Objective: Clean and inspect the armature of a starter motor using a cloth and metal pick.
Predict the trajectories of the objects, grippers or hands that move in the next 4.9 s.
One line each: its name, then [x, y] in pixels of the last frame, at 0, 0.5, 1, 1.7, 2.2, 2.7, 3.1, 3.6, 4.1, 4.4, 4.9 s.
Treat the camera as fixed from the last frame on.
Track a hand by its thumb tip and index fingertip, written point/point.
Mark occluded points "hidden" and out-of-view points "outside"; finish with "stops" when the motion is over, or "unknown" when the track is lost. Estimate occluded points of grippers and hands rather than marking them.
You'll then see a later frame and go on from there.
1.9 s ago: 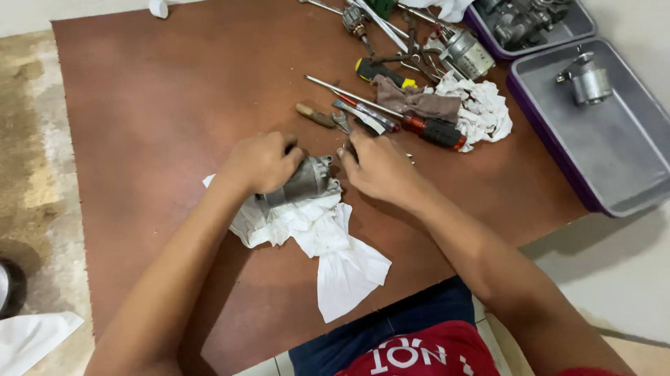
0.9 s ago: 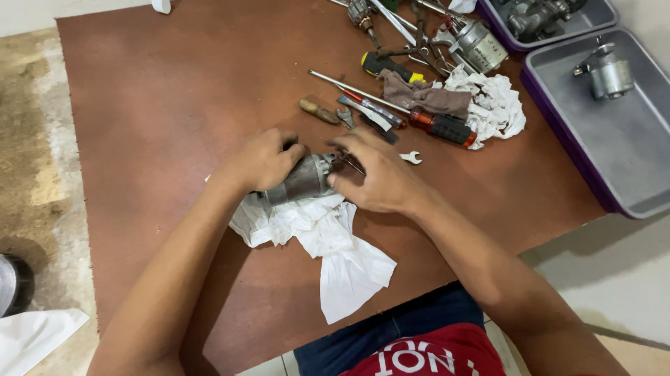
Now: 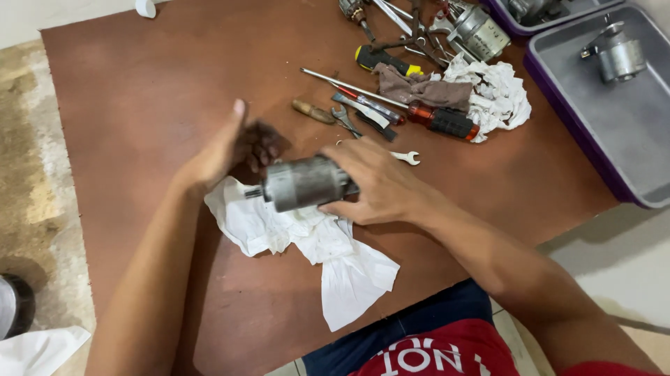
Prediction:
grey cylindrical starter motor: [306, 184] [604, 49] [592, 65] [578, 75] [541, 79] stops
armature with copper commutator: [352, 8] [352, 8] [352, 8] [352, 8] [352, 8] [355, 21] [321, 19] [296, 154] [297, 173] [298, 168] [302, 163]
left hand: [237, 100]/[278, 142] [215, 97]/[254, 131] [216, 96]/[255, 128] [216, 94]/[258, 129] [212, 96]/[253, 131] [212, 98]/[257, 136] [214, 98]/[255, 130] [228, 104]/[252, 118] [248, 120]/[265, 133] [278, 167]/[276, 144] [284, 173]/[280, 168]
right hand: [321, 209]/[321, 151] [568, 77]/[628, 47] [578, 94]/[611, 71] [580, 98]/[613, 91] [504, 57]/[514, 52] [360, 39]/[373, 25] [350, 24]/[346, 32] [328, 162]/[317, 158] [326, 181]/[318, 173] [328, 178]/[324, 164] [324, 172]/[326, 160]

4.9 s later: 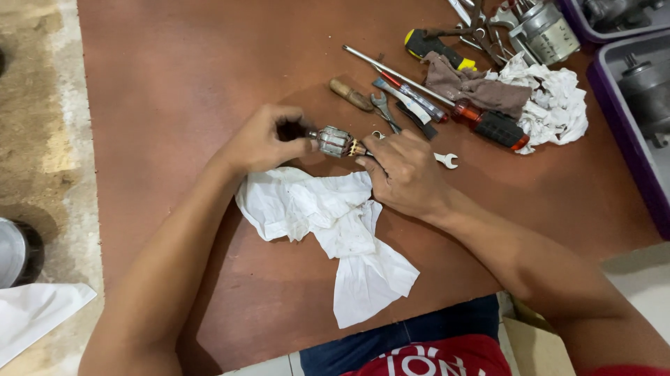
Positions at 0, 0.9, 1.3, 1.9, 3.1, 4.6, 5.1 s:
armature with copper commutator: [336, 142] [334, 151] [333, 152] [326, 158] [322, 166] [316, 181] [316, 179]
left hand: [312, 148]/[308, 141] [320, 141]/[302, 147] [321, 153]/[304, 146] [320, 130]/[298, 147] [322, 131]/[295, 149] [327, 168]/[298, 159] [312, 181]/[307, 167]
right hand: [357, 153]/[361, 141] [353, 162]/[357, 147] [353, 162]/[356, 145] [352, 165]/[354, 151] [352, 167]/[351, 166] [347, 188]/[341, 184] [344, 187]/[340, 182]

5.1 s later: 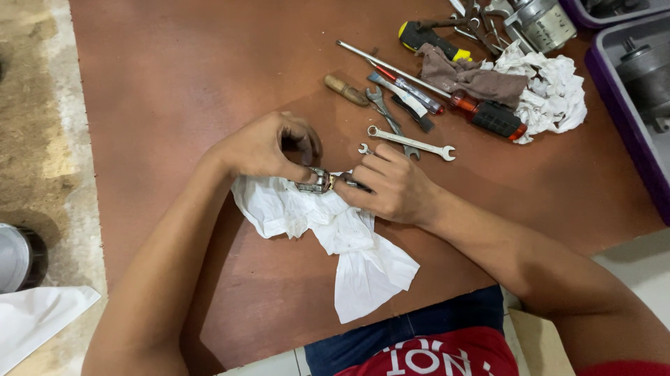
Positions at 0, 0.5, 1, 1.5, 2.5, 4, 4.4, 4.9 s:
armature with copper commutator: [313, 181] [319, 178] [319, 177] [319, 174] [321, 156] [320, 175] stops
black abrasive strip: [416, 115] [416, 115] [416, 115] [416, 115] [416, 115] [416, 115] [416, 115] [399, 144]
silver combination wrench: [411, 143] [411, 143] [411, 143] [411, 143] hidden [399, 127] [411, 135] [414, 142]
left hand: [309, 182]/[304, 169] [310, 179]/[308, 166] [311, 175]/[308, 167] [307, 174]/[308, 165] [311, 126]/[295, 161] [312, 189]/[309, 169] stops
right hand: [341, 187]/[337, 182] [346, 181]/[346, 166] [353, 176]/[351, 169] [351, 172]/[352, 165] [352, 147]/[360, 141] [406, 135]/[398, 132] [425, 145]/[425, 135] [411, 105]/[417, 101]

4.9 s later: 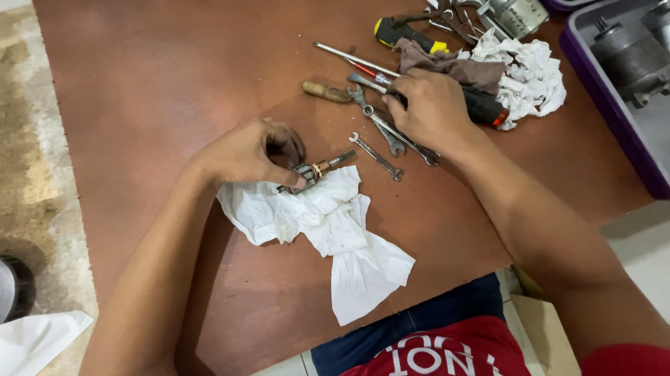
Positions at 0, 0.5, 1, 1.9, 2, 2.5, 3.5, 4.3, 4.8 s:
armature with copper commutator: [307, 174] [308, 175] [307, 176] [309, 175] [309, 173] [311, 170] [290, 193] [256, 210] [278, 176]
white tissue cloth: [329, 218] [329, 218] [329, 218] [329, 218] [329, 218] [329, 218] [329, 218] [306, 174] [304, 150]
flat blue-grey metal scraper: [377, 87] [348, 162] [334, 173] [325, 169] [325, 166] [325, 157] [322, 156] [316, 172] [319, 127]
black abrasive strip: [377, 140] [367, 167] [346, 190] hidden hidden hidden hidden [323, 132] [321, 110]
left hand: [298, 187]/[294, 168] [297, 191]/[293, 171] [299, 192]/[289, 174] [318, 196]/[301, 169] [324, 191]/[305, 166] [325, 184]/[299, 162] [304, 206]/[274, 182] [275, 222]/[247, 207] [296, 188]/[260, 172]
right hand: [393, 99]/[398, 95] [357, 176]/[351, 156] [334, 188]/[328, 164] [338, 180]/[317, 159] [341, 172]/[318, 155] [341, 177]/[316, 154] [337, 178]/[312, 152] [325, 172]/[327, 171] [326, 134]/[317, 130]

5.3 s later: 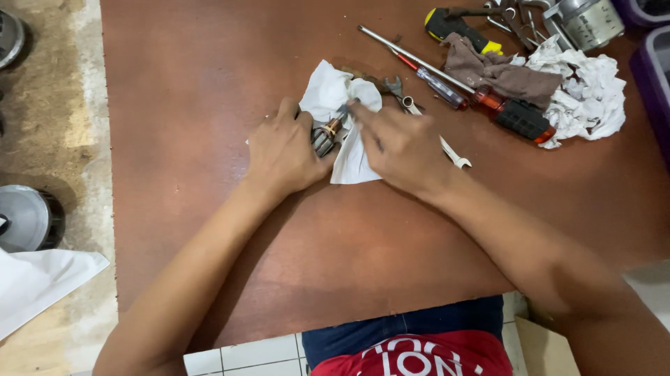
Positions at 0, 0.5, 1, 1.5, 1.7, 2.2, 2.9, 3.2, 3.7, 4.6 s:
flat blue-grey metal scraper: [345, 113] [326, 121] [324, 119] [326, 117] [325, 117] [326, 117] [335, 115] [325, 120] stops
right hand: [366, 119]/[349, 106] [352, 138]/[325, 111] [354, 143]/[326, 112] [356, 141]/[326, 108] [354, 141]/[329, 112] [354, 147]/[329, 114] [365, 138]/[336, 107] [360, 149]/[328, 118] [360, 142]/[333, 112] [362, 137]/[331, 107]

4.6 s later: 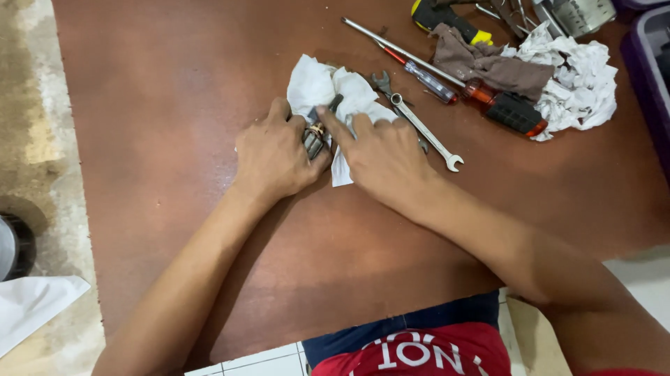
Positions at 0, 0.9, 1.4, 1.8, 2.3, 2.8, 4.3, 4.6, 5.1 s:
flat blue-grey metal scraper: [316, 115] [314, 111] [326, 95] [318, 114] [316, 117] [317, 116] [321, 109] [317, 108] [344, 110]
right hand: [355, 135]/[319, 104] [353, 143]/[318, 106] [362, 125]/[332, 90] [354, 151]/[320, 117] [353, 143]/[314, 113] [354, 144]/[317, 110] [354, 148]/[327, 117] [355, 134]/[323, 102] [373, 131]/[345, 99]

